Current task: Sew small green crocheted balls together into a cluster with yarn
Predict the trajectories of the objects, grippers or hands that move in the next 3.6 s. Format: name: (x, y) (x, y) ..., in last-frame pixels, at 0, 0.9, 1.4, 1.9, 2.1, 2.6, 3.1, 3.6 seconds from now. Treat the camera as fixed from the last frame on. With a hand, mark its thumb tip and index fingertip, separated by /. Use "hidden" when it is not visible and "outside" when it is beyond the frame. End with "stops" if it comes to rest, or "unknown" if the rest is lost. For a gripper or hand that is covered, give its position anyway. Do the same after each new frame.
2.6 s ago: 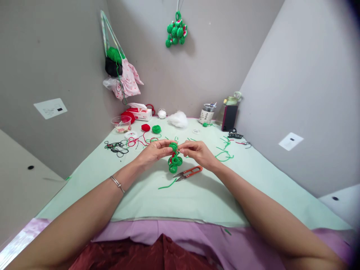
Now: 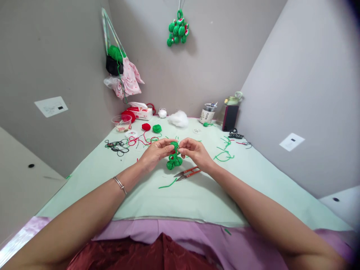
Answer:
green crocheted ball cluster: (174, 157) (173, 166) (171, 167) (171, 167) (170, 168) (171, 170) (171, 165) (169, 165)
left hand: (176, 147)/(177, 143) (182, 153)/(185, 154) (183, 154)/(182, 154) (183, 155)/(181, 153) (182, 155)/(180, 154) (181, 156)/(181, 156) (177, 150)/(179, 149) (179, 150)/(179, 149)
right hand: (178, 150)/(180, 149) (180, 148)/(182, 150) (178, 149)/(181, 150) (178, 149)/(181, 150) (177, 149)/(181, 150) (182, 139)/(185, 145) (195, 133)/(195, 134) (185, 143)/(185, 145)

